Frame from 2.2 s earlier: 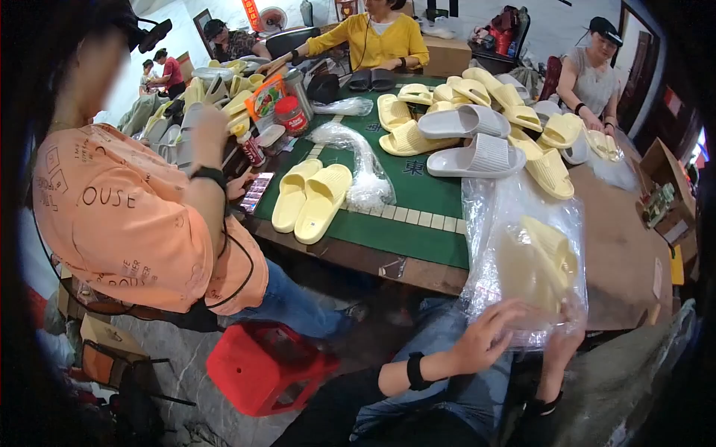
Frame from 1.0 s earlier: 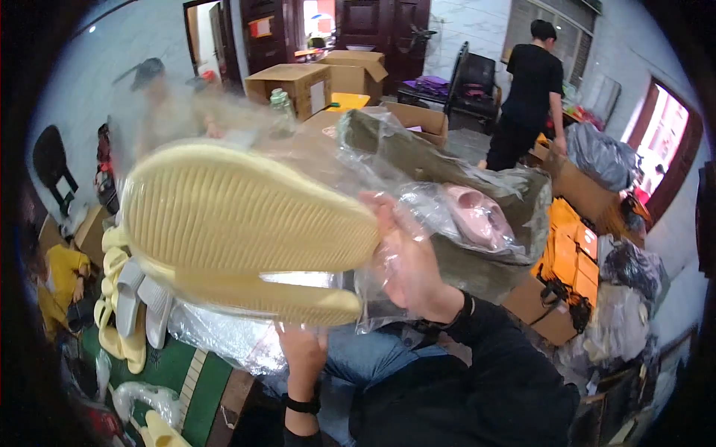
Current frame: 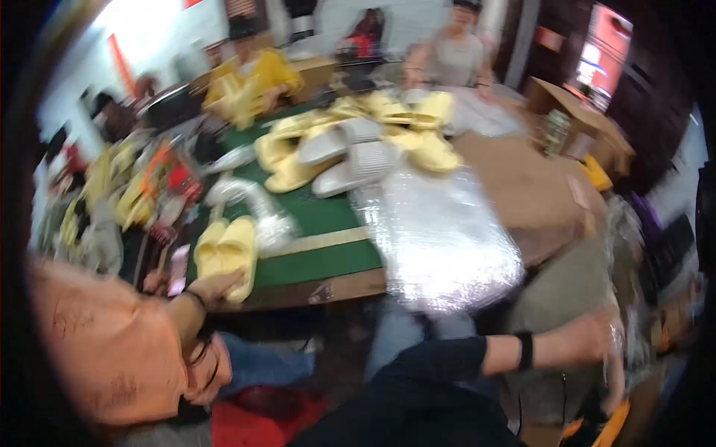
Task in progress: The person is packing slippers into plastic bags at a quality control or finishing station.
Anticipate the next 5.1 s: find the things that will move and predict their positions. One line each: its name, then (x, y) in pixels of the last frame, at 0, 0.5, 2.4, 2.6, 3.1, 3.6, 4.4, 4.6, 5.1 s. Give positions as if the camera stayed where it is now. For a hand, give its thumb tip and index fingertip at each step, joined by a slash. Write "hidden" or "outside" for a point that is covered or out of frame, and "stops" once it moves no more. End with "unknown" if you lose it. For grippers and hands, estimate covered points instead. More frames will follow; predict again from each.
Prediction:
left hand: (606, 353)/(611, 347) (583, 357)/(593, 345) outside outside/(553, 443) outside outside (569, 429)/(565, 427) (566, 427)/(560, 425) (542, 360)/(543, 350)
right hand: (603, 362)/(615, 338) (567, 377)/(569, 362) (402, 363)/(389, 352) (403, 361)/(391, 351) (401, 342)/(391, 331) (426, 257)/(431, 238) (418, 267)/(425, 248) (419, 267)/(425, 247) (412, 268)/(419, 249)

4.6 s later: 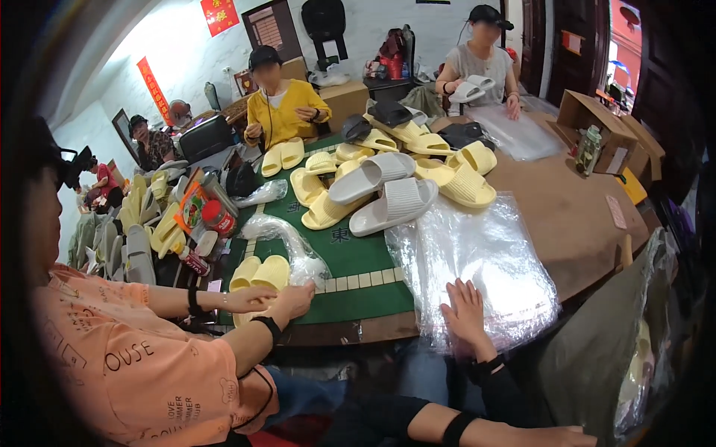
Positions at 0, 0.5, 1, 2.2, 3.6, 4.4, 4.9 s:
pair of grey slippers: (385, 193) (385, 193) (391, 192) (391, 213) (411, 280) (478, 248) (485, 268)
left hand: outside (556, 426)/(560, 414) (404, 205)/(388, 191) (377, 191)/(371, 183) (395, 313)/(371, 303) (448, 292)/(434, 278) (455, 292)/(450, 285)
right hand: (443, 307)/(451, 285) (436, 308)/(444, 287) (441, 311)/(450, 290) (444, 310)/(451, 288) (450, 301)/(453, 287) (529, 280)/(518, 274) (523, 281)/(526, 269)

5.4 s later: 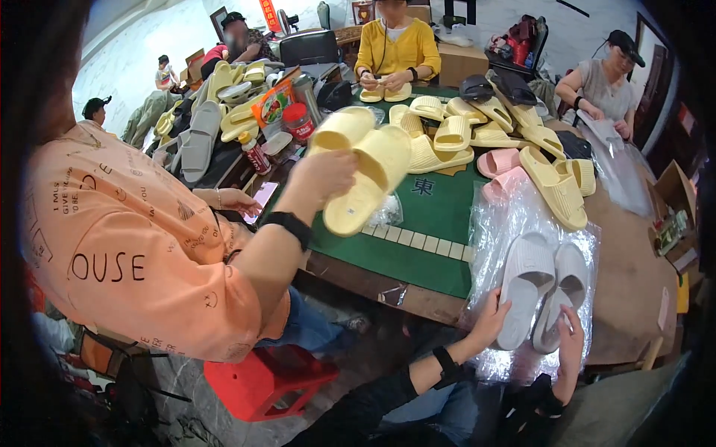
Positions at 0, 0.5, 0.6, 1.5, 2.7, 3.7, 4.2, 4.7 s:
pair of grey slippers: (544, 293) (552, 286) (551, 290) (551, 324) (526, 366) (481, 406) (505, 389) (535, 365)
clear plastic bag: (531, 279) (531, 279) (531, 279) (532, 280) (535, 275) (538, 288) (543, 287) (547, 277)
left hand: (508, 302)/(506, 289) (519, 312)/(517, 292) (511, 328)/(519, 305) (507, 355)/(520, 325) (502, 343)/(512, 324) (490, 321)/(501, 309) (507, 303)/(509, 300) (522, 322)/(528, 317)
right hand: (559, 322)/(561, 306) (543, 295)/(551, 282) (543, 296)/(554, 287) (555, 363)/(562, 338) (531, 410)/(533, 372) outside/(487, 419) (512, 426)/(507, 401) (520, 394)/(528, 379)

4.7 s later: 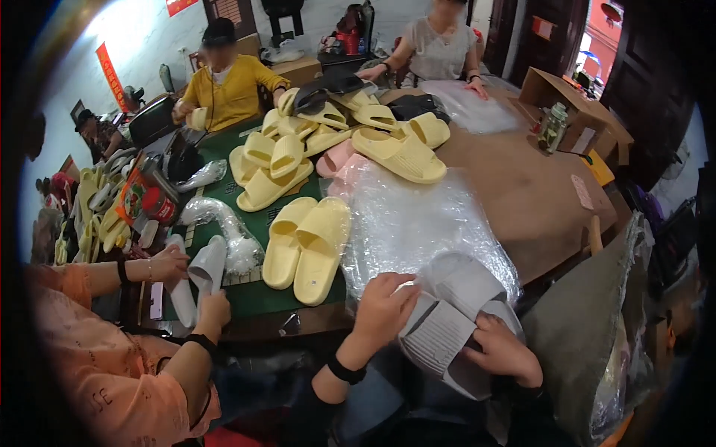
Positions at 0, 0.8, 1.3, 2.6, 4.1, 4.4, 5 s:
pair of grey slippers: (459, 322) (423, 277) (432, 255) (410, 267) (408, 258) (402, 263) (411, 274)
clear plastic bag: (423, 240) (405, 252) (403, 260) (411, 264) (411, 266) (408, 274) (412, 285)
left hand: (413, 295)/(416, 288) (445, 312)/(454, 296) (455, 350)/(464, 337) (398, 331)/(395, 319) (413, 337)/(411, 327) (406, 337)/(410, 341) (433, 352)/(428, 323)
right hand: (461, 354)/(461, 336) (432, 314)/(435, 286) (459, 300)/(469, 278) (428, 330)/(428, 284) (445, 335)/(441, 303) (437, 380)/(432, 328) (463, 317)/(452, 286)

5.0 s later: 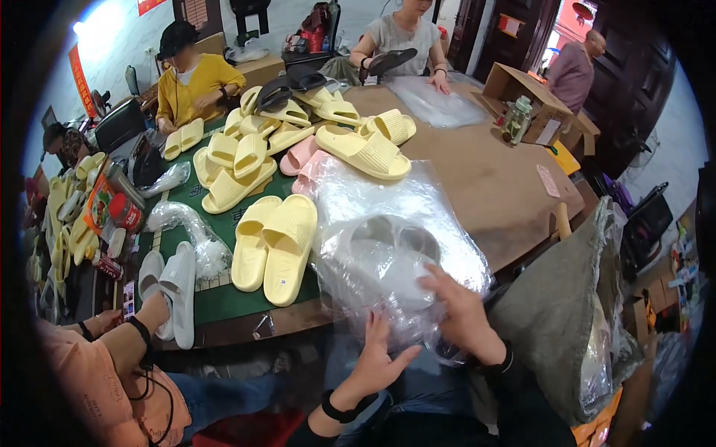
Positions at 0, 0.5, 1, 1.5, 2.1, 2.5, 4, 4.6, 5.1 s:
pair of grey slippers: (380, 266) (487, 183) (482, 201) stops
pair of yellow slippers: (275, 245) (275, 245) (275, 245) (277, 240) (284, 250) (297, 226) (390, 238) (434, 223) (430, 283)
clear plastic bag: (383, 277) (487, 192) (485, 207) stops
clear plastic bag: (403, 212) (403, 212) (403, 212) (403, 212) (403, 212) (403, 212) (403, 212) (359, 246) (366, 241)
left hand: (410, 343)/(401, 314) (400, 336)/(390, 312) (392, 341)/(387, 313) (298, 275)/(287, 253) (291, 252)/(286, 248) (313, 253)/(301, 244) (386, 308)/(362, 281) (404, 302)/(393, 274) (403, 307)/(393, 282)
right hand: (436, 305)/(422, 275) (506, 213)/(506, 187) (396, 291)/(392, 273) (390, 306)/(383, 283) (393, 308)/(384, 282) (393, 305)/(388, 280) (403, 261)/(399, 234) (461, 259)/(469, 234) (454, 312)/(448, 285)

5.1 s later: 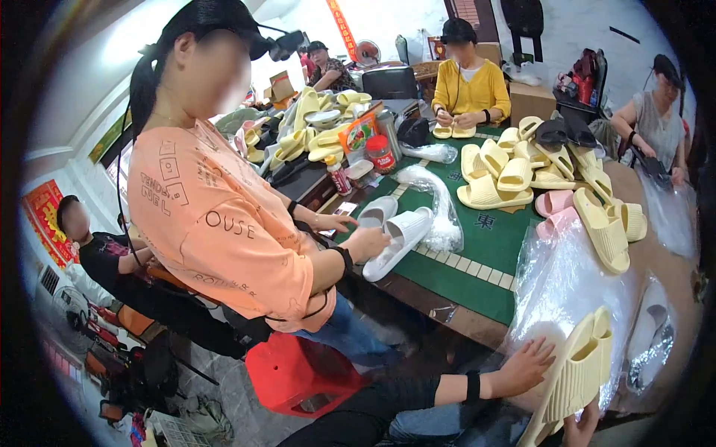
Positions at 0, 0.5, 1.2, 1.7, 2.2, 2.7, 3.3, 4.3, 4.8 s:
pair of yellow slippers: (576, 374) (538, 391) (512, 415) (524, 406) (568, 385) (567, 358) (572, 340) (580, 324) (584, 315)
clear plastic bag: (563, 307) (574, 311) (579, 323) (584, 322) (580, 322) (575, 335) (567, 334) (573, 331) (576, 328)
left hand: (540, 380)/(552, 355) (531, 341)/(541, 344) (523, 357)/(537, 344) (541, 335)/(549, 330) (553, 367)/(563, 360) (537, 362)/(539, 319) (525, 346)/(524, 320) (526, 361)/(528, 348) (532, 361)/(527, 356)
right hand: (566, 412)/(583, 387) (529, 439)/(543, 408) outside/(517, 437) (531, 436)/(536, 418) (559, 396)/(563, 391) (552, 368)/(566, 360) (537, 369)/(562, 342) (562, 381)/(585, 358) (563, 370)/(571, 368)

